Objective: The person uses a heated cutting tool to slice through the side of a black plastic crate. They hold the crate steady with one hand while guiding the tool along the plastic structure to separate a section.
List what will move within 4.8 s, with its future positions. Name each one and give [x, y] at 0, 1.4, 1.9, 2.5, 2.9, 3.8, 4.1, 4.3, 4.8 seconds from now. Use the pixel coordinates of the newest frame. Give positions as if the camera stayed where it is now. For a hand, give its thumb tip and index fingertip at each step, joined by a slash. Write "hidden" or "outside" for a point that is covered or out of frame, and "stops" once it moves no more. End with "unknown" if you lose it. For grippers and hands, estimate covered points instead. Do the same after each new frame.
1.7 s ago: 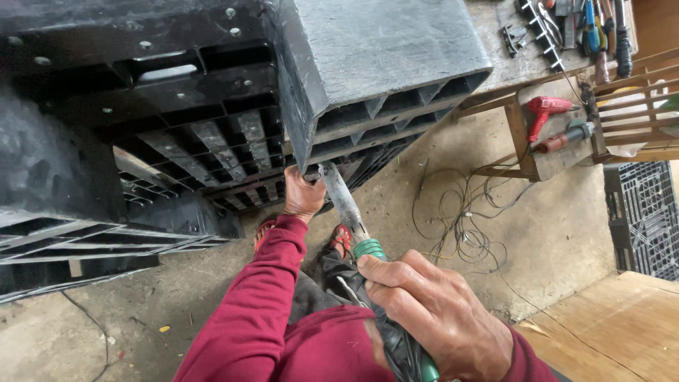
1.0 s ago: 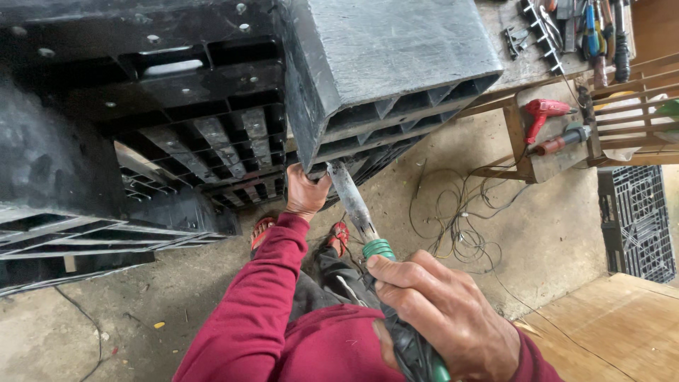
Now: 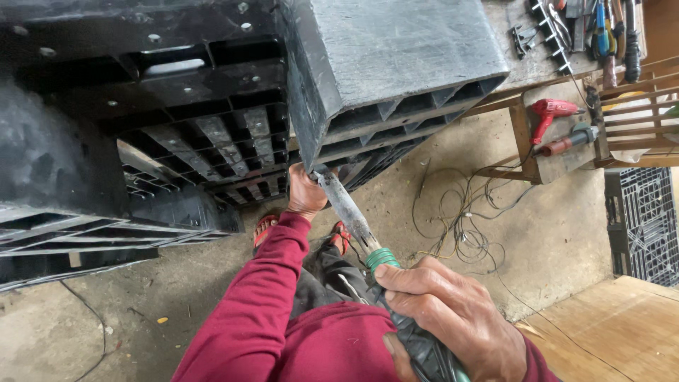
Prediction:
green-handled heated cutting tool: [382, 261] [381, 258] [379, 249] [384, 254] [389, 276] [433, 259] [440, 240] [433, 233] [435, 238]
left hand: [336, 169]/[331, 170] [333, 165]/[331, 162] [334, 169]/[332, 164] [332, 168]/[330, 168] [335, 165]/[330, 164] [421, 285]/[453, 292] [424, 265]/[462, 266] [417, 257]/[453, 252] [428, 263]/[464, 267]
right hand: [385, 335]/[393, 298] [382, 353]/[381, 303] [383, 335]/[385, 294] [403, 380]/[394, 303] [400, 354]/[408, 322] [447, 324]/[458, 295] [450, 319]/[458, 285] [445, 309]/[451, 279] [449, 312]/[458, 280]

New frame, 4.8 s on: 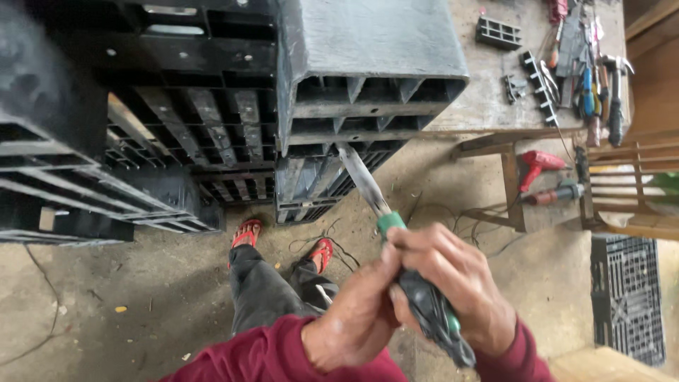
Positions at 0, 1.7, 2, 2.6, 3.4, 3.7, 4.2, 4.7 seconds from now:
green-handled heated cutting tool: [390, 224] [343, 286] [227, 331] [217, 324] [234, 286] [170, 280] [116, 275] [61, 263]
left hand: [383, 250]/[419, 261] [360, 307]/[357, 302] [255, 349]/[256, 337] [228, 343]/[214, 312] [88, 251]/[99, 240] outside outside outside
right hand: [392, 294]/[401, 258] [302, 286]/[290, 257] [238, 330]/[231, 306] [195, 361]/[203, 326] [220, 308]/[230, 286] [153, 300]/[168, 281] [99, 299]/[118, 279] [48, 303]/[65, 274]

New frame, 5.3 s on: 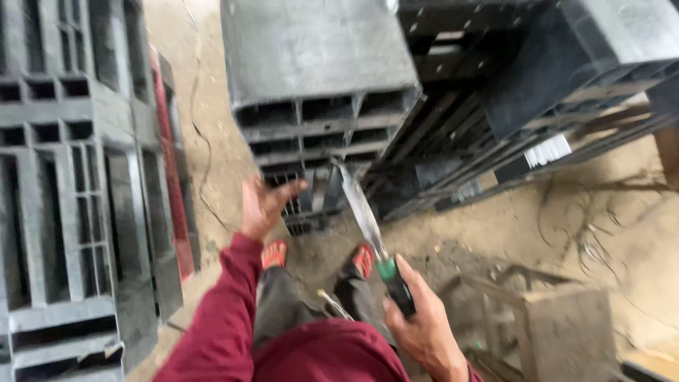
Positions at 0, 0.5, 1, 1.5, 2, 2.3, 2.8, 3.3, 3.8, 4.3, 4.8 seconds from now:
green-handled heated cutting tool: [387, 268] [341, 239] [329, 236] [329, 239] [325, 243] [334, 243] [348, 238] [348, 248] [337, 246] [333, 244] [329, 251]
left hand: [301, 188]/[295, 170] [290, 175]/[285, 167] [286, 171]/[280, 162] [288, 171]/[284, 168] [286, 171]/[281, 164] [288, 174]/[283, 167] [290, 171]/[285, 164] [285, 175]/[277, 170] [284, 172]/[279, 168] [286, 171]/[282, 162] [291, 173]/[285, 164]
right hand: [387, 302]/[400, 257] [343, 269]/[352, 231] [328, 268]/[344, 222] [328, 268]/[342, 224] [326, 273]/[340, 224] [336, 274]/[347, 226] [349, 268]/[357, 218] [354, 278]/[359, 235] [343, 275]/[349, 226] [335, 272]/[345, 225] [340, 285]/[346, 234]

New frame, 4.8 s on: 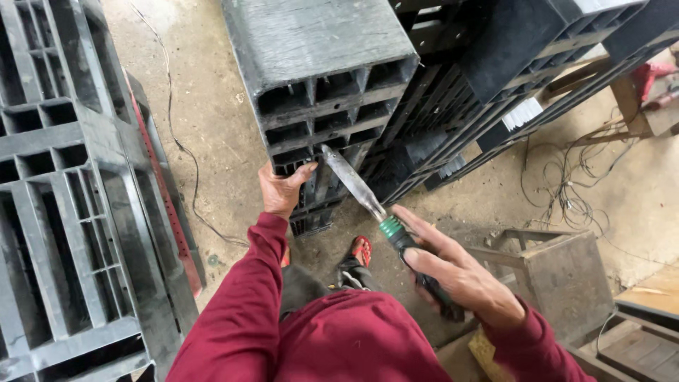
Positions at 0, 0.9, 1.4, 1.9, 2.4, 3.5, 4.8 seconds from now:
green-handled heated cutting tool: [390, 227] [420, 226] [416, 220] [412, 219] [409, 215] stops
left hand: [314, 165]/[304, 157] [428, 249]/[449, 238] [340, 236]/[322, 237] [321, 192]/[309, 181] [323, 192]/[316, 194] [324, 189]/[318, 186] [323, 189]/[318, 186]
right hand: [412, 256]/[401, 207] [445, 291]/[454, 236] [440, 257]/[445, 234] [440, 258]/[444, 233] [439, 253]/[444, 226] [423, 255]/[428, 229] [425, 260]/[431, 233]

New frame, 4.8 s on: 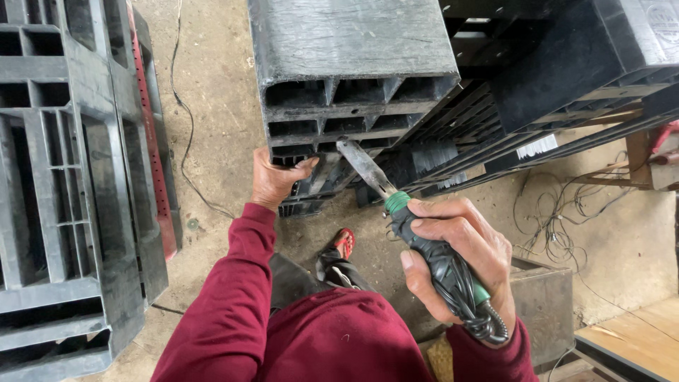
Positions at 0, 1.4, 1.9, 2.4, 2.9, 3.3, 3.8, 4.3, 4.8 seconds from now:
green-handled heated cutting tool: [398, 204] [390, 211] [384, 209] [376, 221] [368, 255] [401, 240] [415, 232] stops
left hand: [314, 163]/[309, 158] [319, 162]/[311, 159] [322, 161]/[308, 152] [359, 226]/[397, 237] [394, 282]/[386, 300] [418, 290]/[410, 299] [426, 276]/[416, 285] [437, 282]/[422, 294] [434, 286]/[420, 290]
right hand: [407, 256]/[421, 229] [398, 264]/[413, 236] [387, 264]/[404, 238] [357, 278]/[382, 246] [402, 182]/[413, 168] [409, 161]/[403, 162] stops

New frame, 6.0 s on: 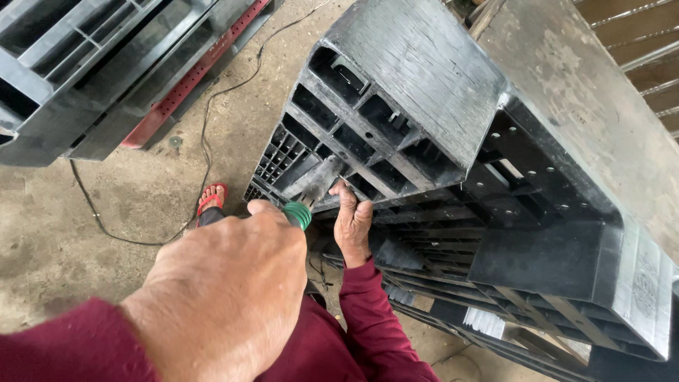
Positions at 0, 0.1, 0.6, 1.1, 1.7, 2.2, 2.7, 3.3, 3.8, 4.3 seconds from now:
green-handled heated cutting tool: [297, 214] [297, 219] [294, 195] [281, 217] [293, 204] [293, 206] [297, 215] [303, 214] [302, 203] [303, 216]
left hand: [272, 272]/[252, 231] [272, 282]/[255, 222] [272, 261]/[249, 247] [260, 271]/[235, 217] [274, 259]/[255, 204] [266, 277]/[248, 264] [272, 277]/[254, 262] [280, 276]/[263, 270] [273, 262]/[253, 248] [276, 271]/[256, 261]

